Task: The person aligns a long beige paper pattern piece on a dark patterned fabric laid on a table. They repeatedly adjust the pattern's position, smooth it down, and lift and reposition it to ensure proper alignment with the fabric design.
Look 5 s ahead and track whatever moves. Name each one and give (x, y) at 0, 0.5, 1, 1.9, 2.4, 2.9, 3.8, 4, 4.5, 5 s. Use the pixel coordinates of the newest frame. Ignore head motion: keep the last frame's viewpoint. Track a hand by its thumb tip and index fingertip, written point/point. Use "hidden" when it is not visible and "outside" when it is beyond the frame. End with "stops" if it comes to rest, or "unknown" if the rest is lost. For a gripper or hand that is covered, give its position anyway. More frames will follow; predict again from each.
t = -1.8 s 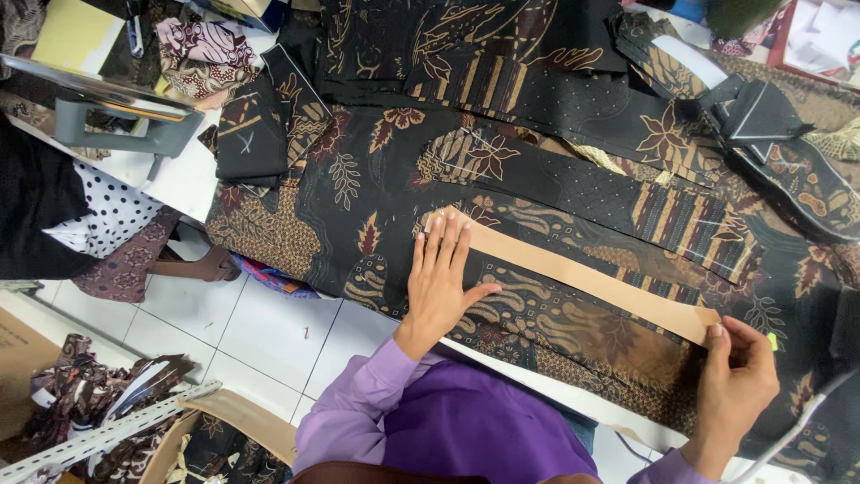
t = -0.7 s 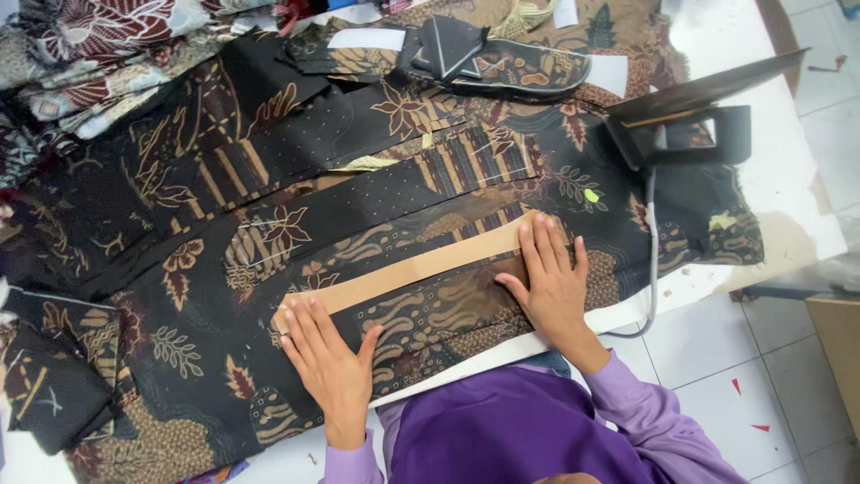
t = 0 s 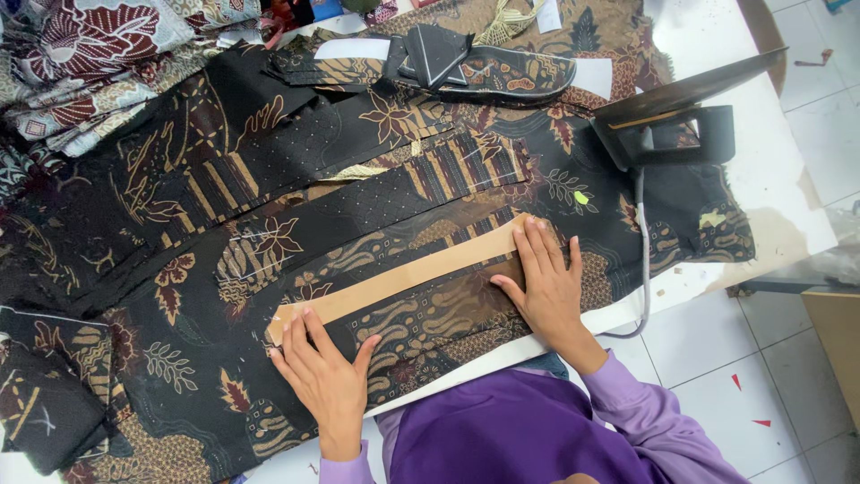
long beige paper pattern: (402, 277) (399, 277) (389, 293) (388, 306) (387, 306) (385, 305) (385, 304) (384, 302) (384, 299) (426, 300)
small yellow-green tailor's chalk: (580, 198) (580, 198) (510, 224) (338, 286) (289, 306) (291, 309) (283, 315) (282, 322) (282, 323) hidden
left hand: (379, 336)/(307, 310) (382, 334)/(323, 302) (371, 349)/(303, 318) (380, 355)/(305, 330) (380, 354)/(309, 331) (378, 353)/(305, 328) (378, 352)/(309, 328) (380, 350)/(311, 325) (381, 346)/(316, 320) (381, 350)/(309, 323)
right hand: (493, 280)/(519, 229) (502, 268)/(521, 230) (582, 215)/(585, 202) (324, 311)/(317, 302) (268, 336)/(259, 327) (272, 335)/(262, 328) (259, 343)/(252, 336) (257, 348)/(251, 340) (254, 351)/(250, 341) (248, 361)/(236, 361)

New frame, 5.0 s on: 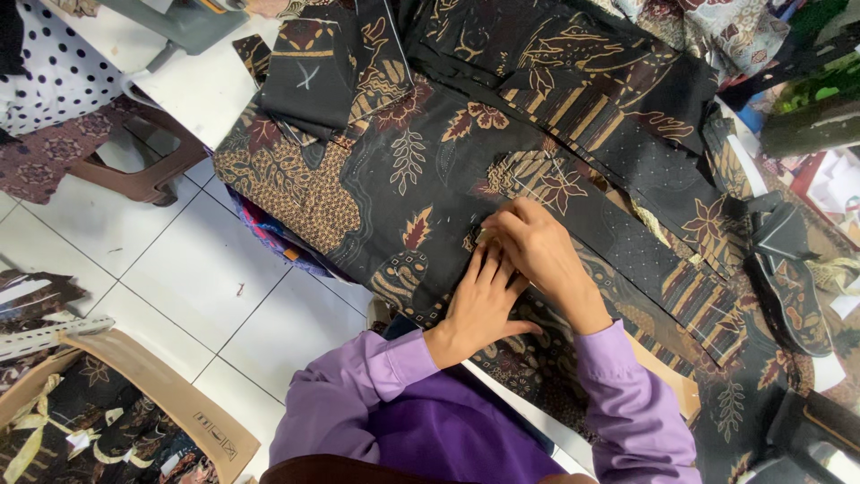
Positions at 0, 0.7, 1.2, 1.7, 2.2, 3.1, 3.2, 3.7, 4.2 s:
long beige paper pattern: (637, 352) (650, 359) (604, 324) (599, 314) (588, 307) (604, 312) (617, 315) (610, 318) (615, 324)
left hand: (538, 330)/(528, 257) (538, 330)/(526, 259) (529, 314)/(523, 255) (493, 239)/(502, 239) (495, 241)/(503, 240) (498, 239)/(510, 237) (503, 238)/(514, 237) (509, 242)/(522, 243) (507, 241)/(515, 243)
right hand: (498, 232)/(492, 222) (493, 241)/(485, 231) (542, 250)/(543, 242) (532, 260)/(535, 252) (500, 260)/(503, 253) (556, 305)/(561, 292) (559, 315)/(566, 304) (617, 359)/(625, 353) (677, 395)/(683, 391)

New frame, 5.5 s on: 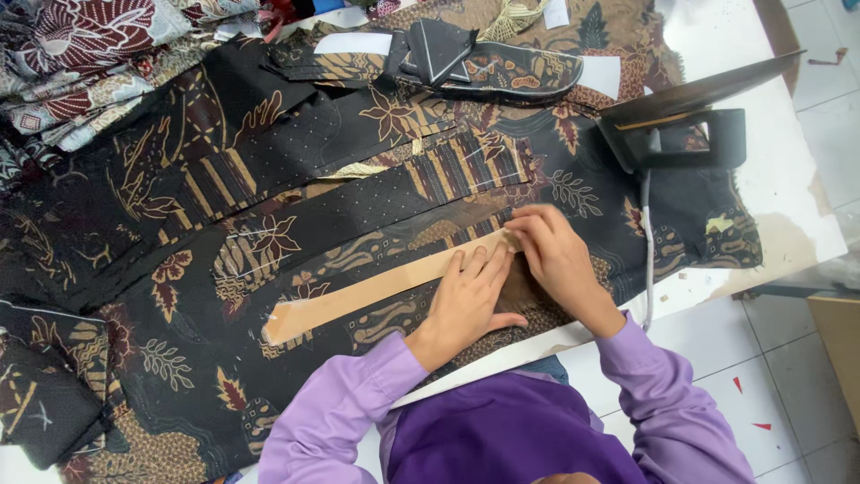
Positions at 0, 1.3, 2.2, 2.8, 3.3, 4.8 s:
small yellow-green tailor's chalk: hidden hidden hidden (544, 229) (547, 247) hidden
left hand: (525, 326)/(505, 249) (537, 323)/(514, 246) (545, 320)/(521, 242) (539, 320)/(524, 238) (525, 277)/(529, 242) (508, 258)/(519, 249)
right hand: (518, 236)/(513, 224) (555, 226)/(542, 210) (560, 228)/(555, 213) (550, 234)/(552, 224) (554, 253)/(555, 244) (519, 276)/(511, 263)

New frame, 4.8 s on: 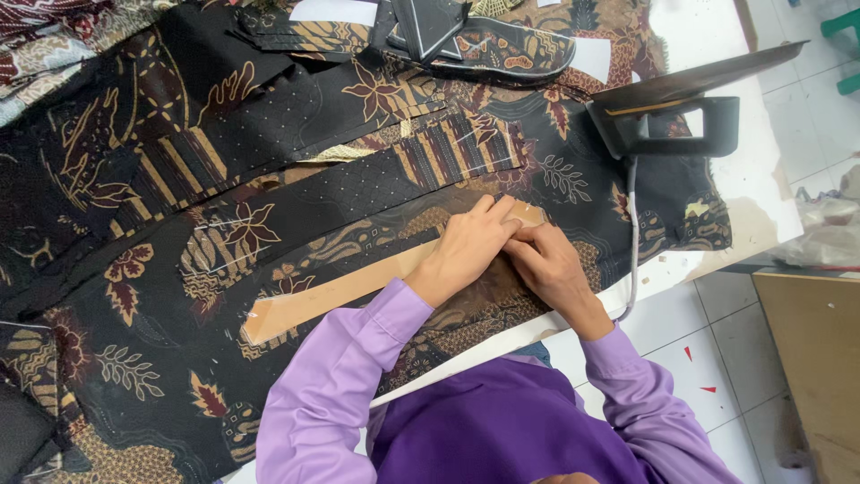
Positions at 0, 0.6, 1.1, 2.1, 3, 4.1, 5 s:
long beige paper pattern: (390, 269) (390, 269) (391, 269) (411, 267) (464, 268) (447, 311) (447, 311)
dark batik fabric strip: (386, 255) (386, 255) (386, 255) (386, 255) (386, 255) (379, 216) (359, 177)
dark batik fabric strip: (273, 129) (273, 129) (273, 129) (273, 129) (273, 129) (273, 129) (292, 92)
left hand: (500, 238)/(511, 228) (497, 239)/(511, 226) (498, 239)/(511, 226) (416, 255)/(427, 232) (339, 317)/(331, 302) (230, 277)/(219, 268) (363, 163)/(354, 141)
right hand: (513, 255)/(506, 241) (526, 252)/(520, 240) (528, 249)/(521, 236) (524, 223)/(538, 195) (545, 229)/(551, 214) (525, 160)/(530, 151) (413, 49)/(420, 31)

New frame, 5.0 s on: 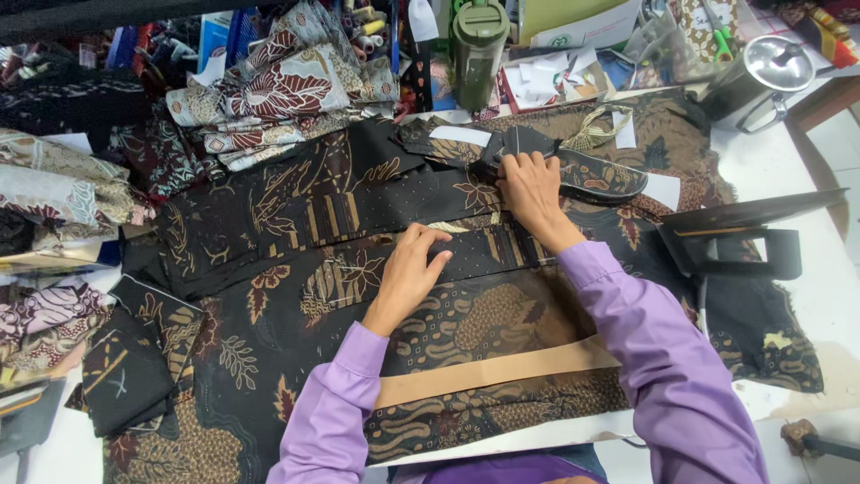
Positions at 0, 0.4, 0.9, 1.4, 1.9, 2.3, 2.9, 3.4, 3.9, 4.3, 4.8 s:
long beige paper pattern: (497, 370) (497, 370) (497, 370) (497, 370) (497, 370) (497, 370) (497, 370) (485, 371) (492, 377) (483, 354) (452, 348)
dark batik fabric strip: (410, 202) (404, 203) (466, 274) (538, 319) (468, 333) (464, 335) (456, 332) stops
left hand: (448, 255)/(445, 239) (448, 234)/(452, 218) (473, 329)/(482, 311) (419, 392)/(435, 371) (360, 368)/(357, 348) (351, 356)/(347, 337) (348, 353)/(341, 336) (365, 375)/(351, 350) (390, 414)/(385, 393) (373, 390)/(374, 375) (342, 366)/(337, 345)
right hand: (500, 182)/(507, 170) (460, 217)/(466, 210) (508, 225)/(431, 255) (652, 231)/(631, 212) (602, 298)/(605, 279) (601, 305)/(609, 301) (550, 353)/(568, 294) (587, 357)/(606, 334) (594, 362)/(601, 347) (616, 344)/(609, 334) (593, 328)/(594, 312)

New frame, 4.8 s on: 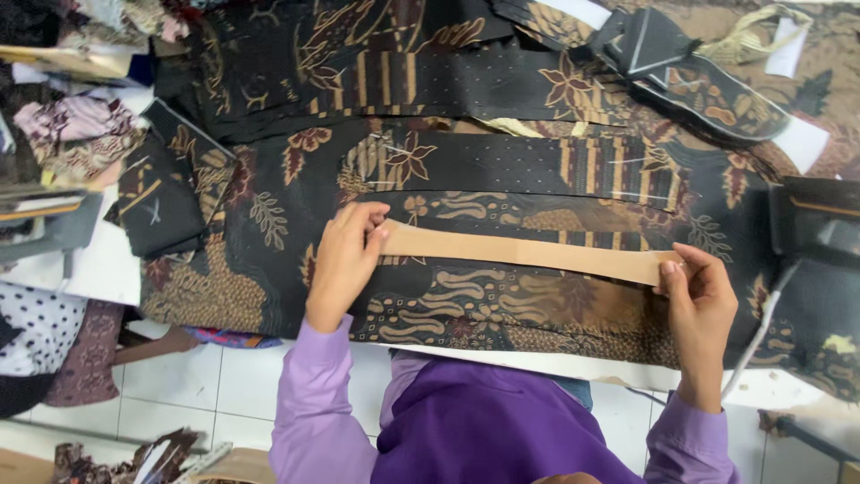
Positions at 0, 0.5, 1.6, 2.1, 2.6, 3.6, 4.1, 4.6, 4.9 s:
long beige paper pattern: (524, 251) (511, 249) (513, 241) (509, 242) (509, 243) (503, 251) stops
left hand: (385, 234)/(384, 210) (465, 292)/(436, 230) unknown
right hand: (670, 266)/(677, 249) (648, 252)/(659, 243) (577, 284)/(624, 242) (578, 282)/(627, 239) (579, 282)/(629, 241) (573, 291)/(615, 254) stops

